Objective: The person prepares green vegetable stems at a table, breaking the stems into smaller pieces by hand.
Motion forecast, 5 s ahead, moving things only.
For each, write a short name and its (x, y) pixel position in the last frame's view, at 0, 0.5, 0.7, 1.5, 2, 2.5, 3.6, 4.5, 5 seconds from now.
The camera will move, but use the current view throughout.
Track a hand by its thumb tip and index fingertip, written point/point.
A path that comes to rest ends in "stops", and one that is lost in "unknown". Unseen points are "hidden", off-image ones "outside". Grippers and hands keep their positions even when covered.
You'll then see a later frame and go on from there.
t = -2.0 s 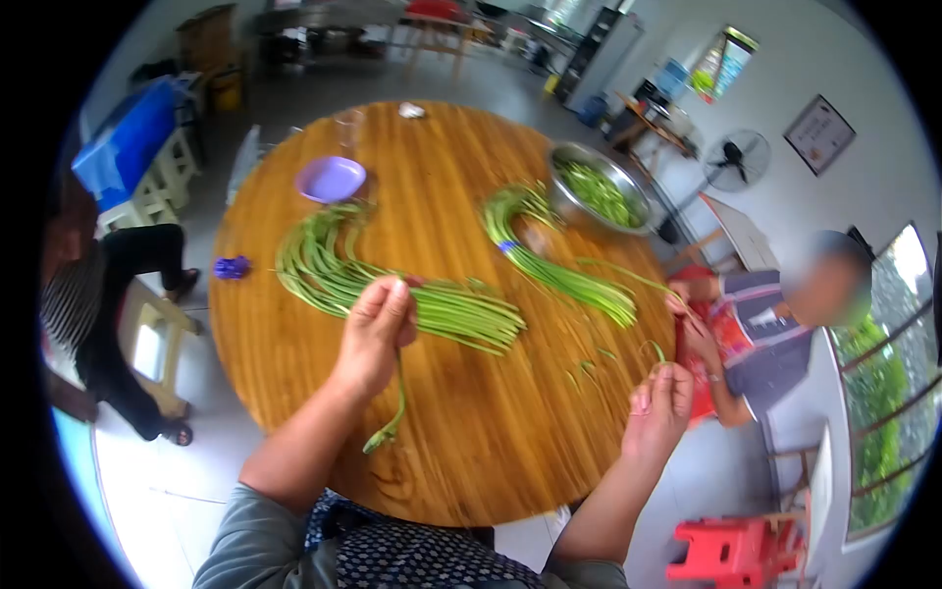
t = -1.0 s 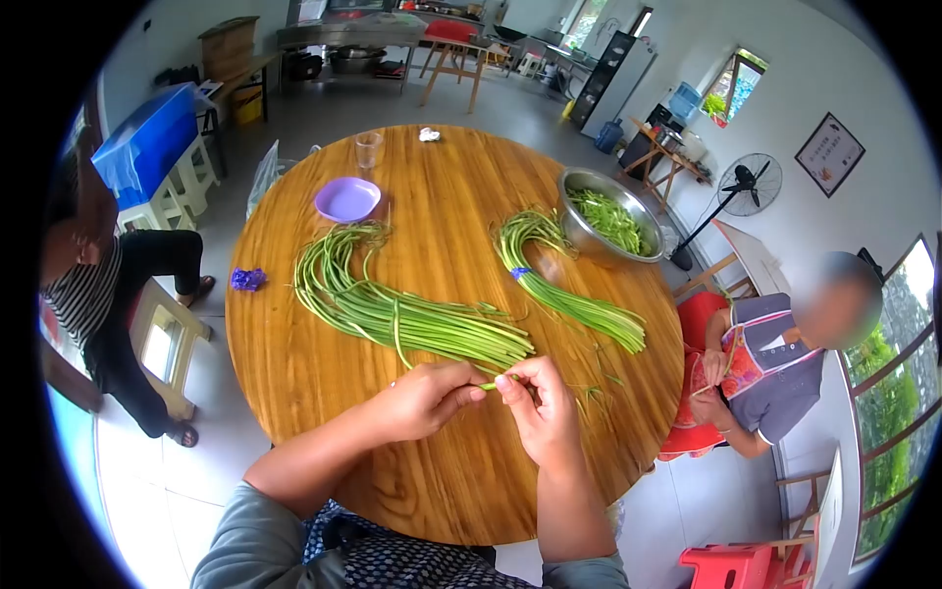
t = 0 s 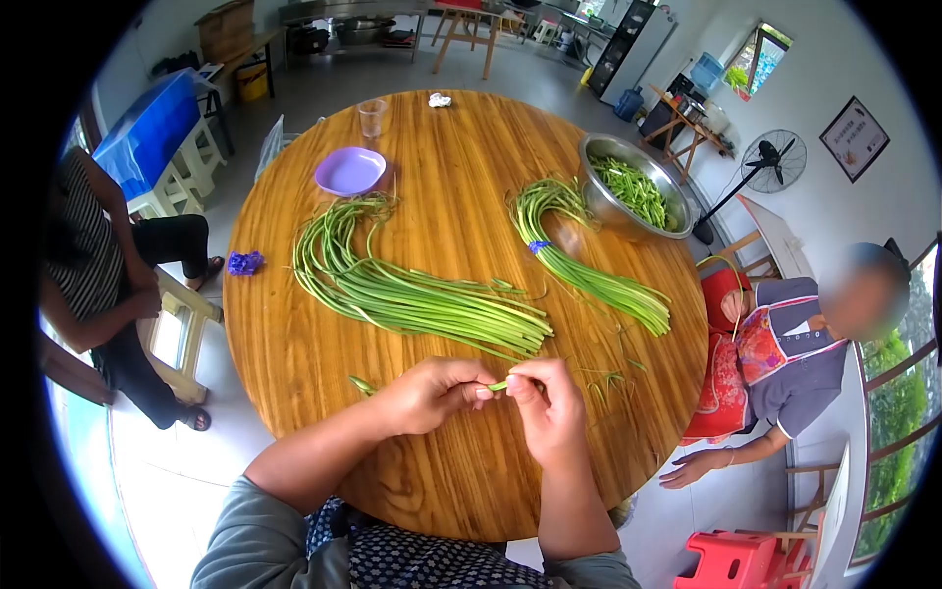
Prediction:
green garlic scape with bud: (493, 387) (491, 378) (494, 386) (482, 372) (379, 279) (478, 339) (492, 395) (490, 370) (457, 425)
left hand: (487, 396)/(494, 395) (481, 392)/(486, 382) (483, 398)/(492, 389) (480, 380)/(482, 370) (375, 277)/(391, 260) (471, 359)/(484, 335) (484, 400)/(493, 397) (472, 379)/(478, 366) (477, 368)/(474, 364)
right hand: (513, 375)/(517, 372) (489, 378)/(494, 366) (521, 361)/(510, 369) (498, 387)/(498, 383) (651, 397)/(654, 397) (719, 488)/(720, 487) (513, 372)/(500, 394) (523, 362)/(512, 393) (482, 375)/(487, 388)

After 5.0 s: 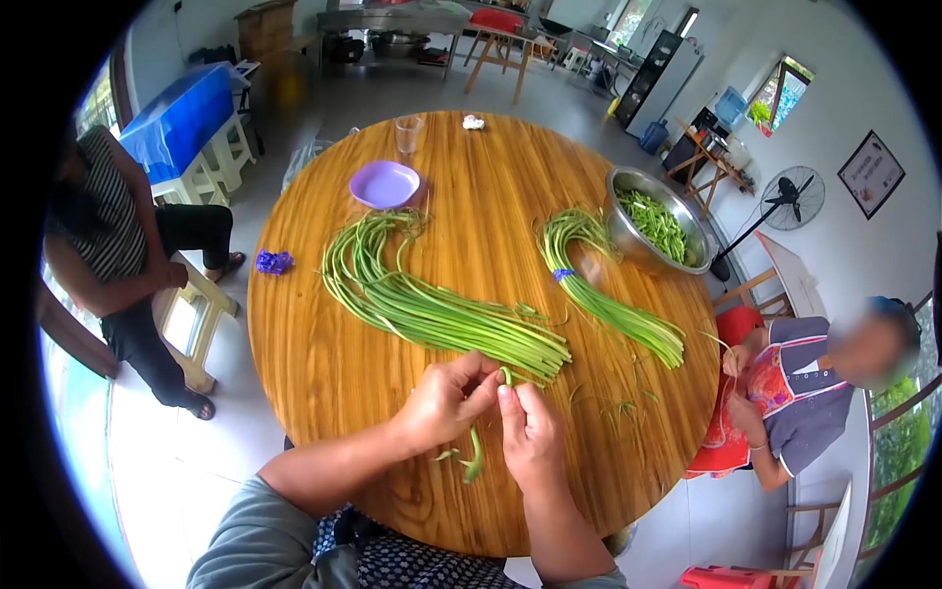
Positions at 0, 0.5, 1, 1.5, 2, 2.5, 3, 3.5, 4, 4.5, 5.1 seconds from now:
green garlic scape with bud: (475, 439) (466, 451) (479, 430) (491, 422) (502, 426) (504, 403) (494, 406) (494, 401) (424, 373) (481, 413) (489, 456)
left hand: (500, 386)/(496, 382) (504, 409)/(502, 401) (499, 383)/(498, 377) (505, 394)/(509, 388) (499, 394)/(506, 386) (502, 396)/(506, 391) (495, 383)/(501, 376) (492, 376)/(496, 369) (439, 306)/(448, 298) (503, 377)/(516, 356) (524, 416)/(536, 402)
right hand: (505, 392)/(508, 406) (535, 392)/(527, 393) (519, 388)/(524, 382) (520, 397)/(517, 383) (516, 389)/(521, 383) (551, 383)/(549, 383) (573, 376)/(562, 372) (515, 399)/(514, 401) (715, 447)/(720, 443) (679, 525)/(682, 526) (546, 411)/(552, 421)

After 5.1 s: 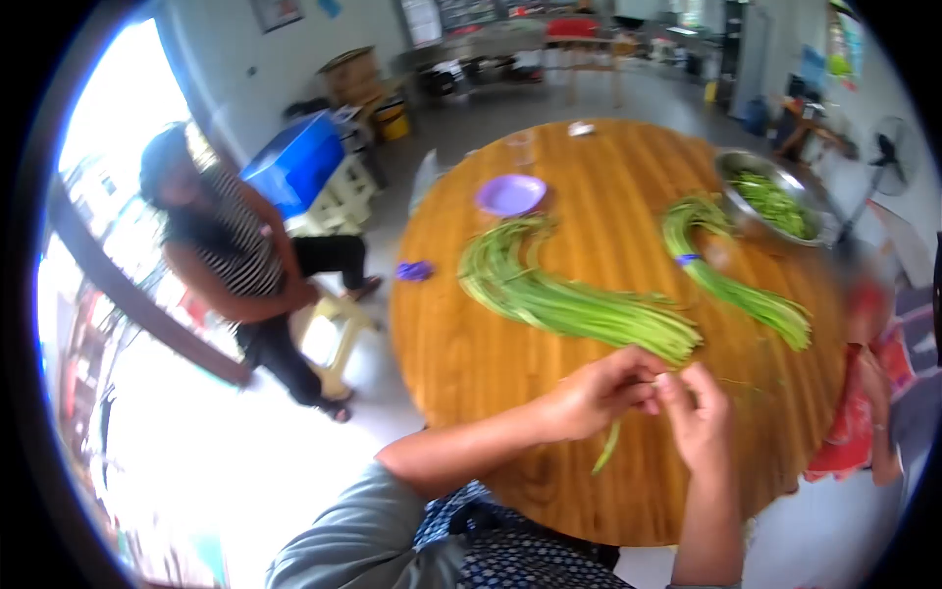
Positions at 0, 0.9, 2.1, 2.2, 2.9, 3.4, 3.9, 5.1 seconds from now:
green garlic scape with bud: (614, 430) (639, 419) (602, 364) (607, 371) (624, 349) (565, 306) (609, 330) (633, 366)
handful of short green stem pieces: hidden hidden (732, 358) (773, 315) hidden hidden hidden hidden
left hand: (649, 388)/(661, 375) (637, 417)/(628, 424) (615, 344)/(621, 350) (622, 354)/(627, 355) (621, 354)/(621, 355) (565, 290)/(572, 287) (611, 330)/(623, 313) (618, 375)/(626, 366)
right hand: (669, 381)/(676, 394) (660, 376)/(651, 393) (755, 325)/(738, 330) (795, 279)/(776, 281) (640, 352)/(640, 358) (775, 401)/(768, 402) (790, 532)/(796, 531) (654, 355)/(648, 368)

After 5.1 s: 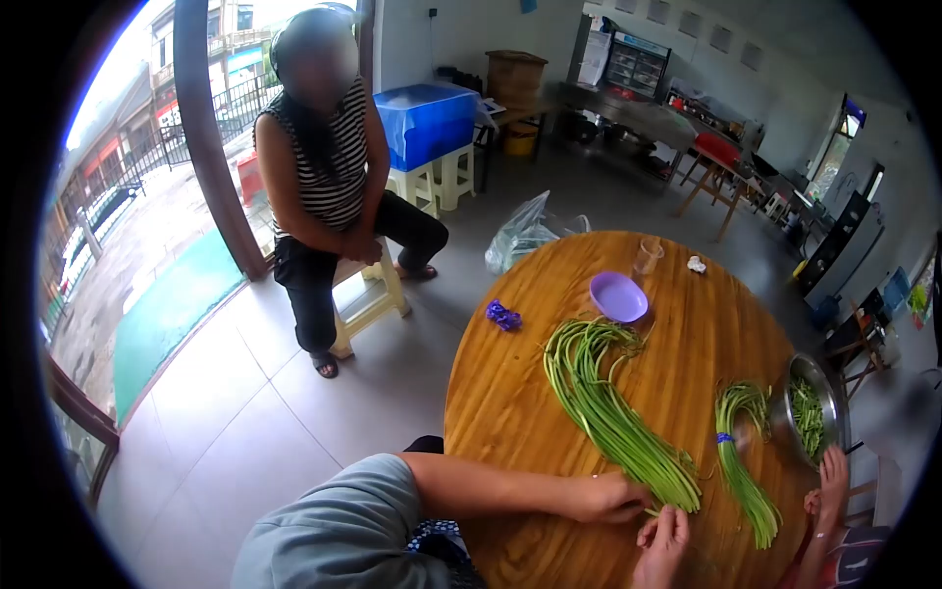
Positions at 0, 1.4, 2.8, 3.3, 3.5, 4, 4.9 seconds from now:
green garlic scape with bud: (649, 511) (648, 504) (653, 492) (651, 470) (651, 484) (659, 515) (639, 585)
left hand: (638, 514)/(646, 509) (639, 510)/(645, 499) (647, 503)/(650, 499) (644, 472)/(652, 475) (643, 487)/(653, 490) (648, 519)/(654, 522) (628, 586)/(636, 586)
right hand: (668, 509)/(657, 516) (717, 524)/(723, 517) (665, 526)/(667, 525) (769, 585)/(764, 585) outside outside (664, 566)/(655, 578)

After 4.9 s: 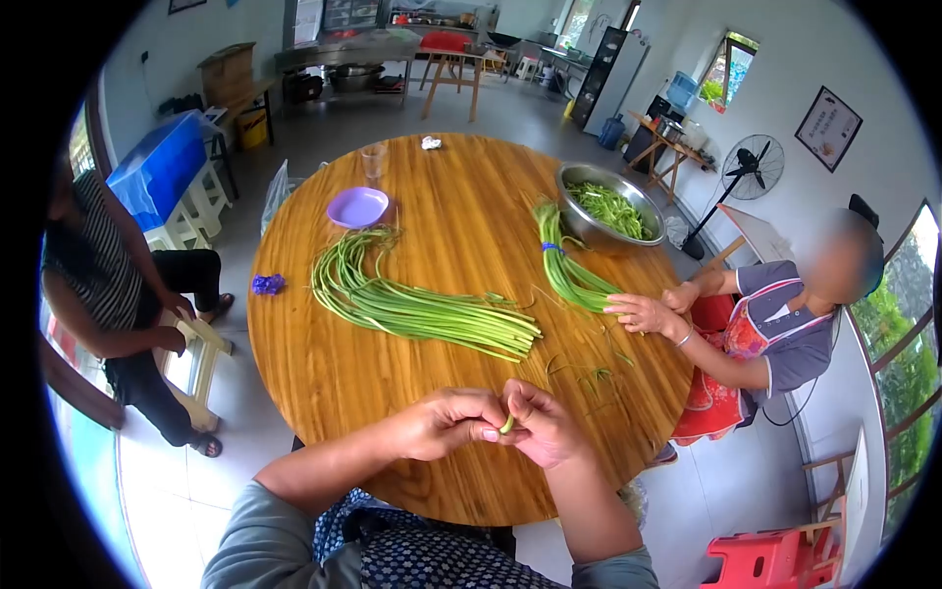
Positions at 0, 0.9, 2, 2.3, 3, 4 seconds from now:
green garlic scape with bud: (506, 426) (487, 378) (497, 372) (499, 381) (492, 379) (499, 401)
left hand: (496, 433)/(504, 428) (483, 384)/(479, 385) (492, 380)/(485, 371) (493, 392)/(490, 386) (485, 385)/(483, 375) (477, 417)/(479, 406)
right hand: (515, 395)/(518, 411) (491, 380)/(499, 392) (511, 374)/(509, 384) (514, 370)/(510, 385) (492, 393)/(495, 401) (536, 378)/(525, 386)

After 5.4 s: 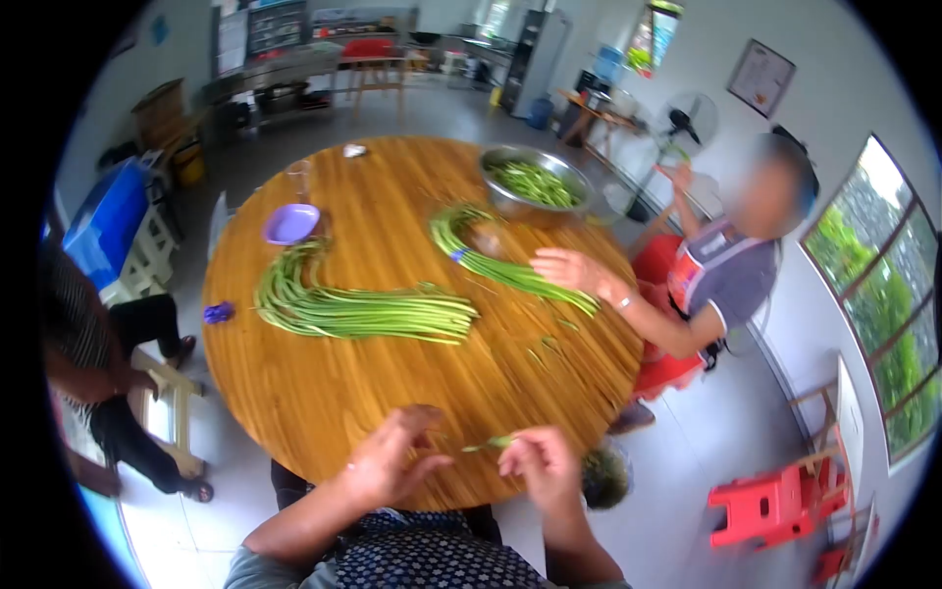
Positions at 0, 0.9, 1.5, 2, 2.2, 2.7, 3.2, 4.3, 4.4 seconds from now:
green garlic scape with pale end: hidden hidden (360, 321) (394, 326) (395, 333) (405, 329) (399, 326) (415, 331) (401, 318)
left hand: (441, 460)/(434, 420) (393, 346)/(400, 323) (374, 322)/(380, 312) (380, 332)/(383, 325) (392, 342)/(396, 333) (402, 336)/(409, 332) (391, 327)/(397, 324) (406, 333)/(403, 327) (396, 322)/(393, 317)
right hand: (525, 443)/(524, 437) (562, 427)/(574, 414) (552, 416)/(560, 407) (467, 348)/(473, 330) (418, 329)/(420, 329) (432, 299)/(418, 300) (408, 318)/(411, 298) (429, 337)/(429, 336) (429, 337)/(430, 337)

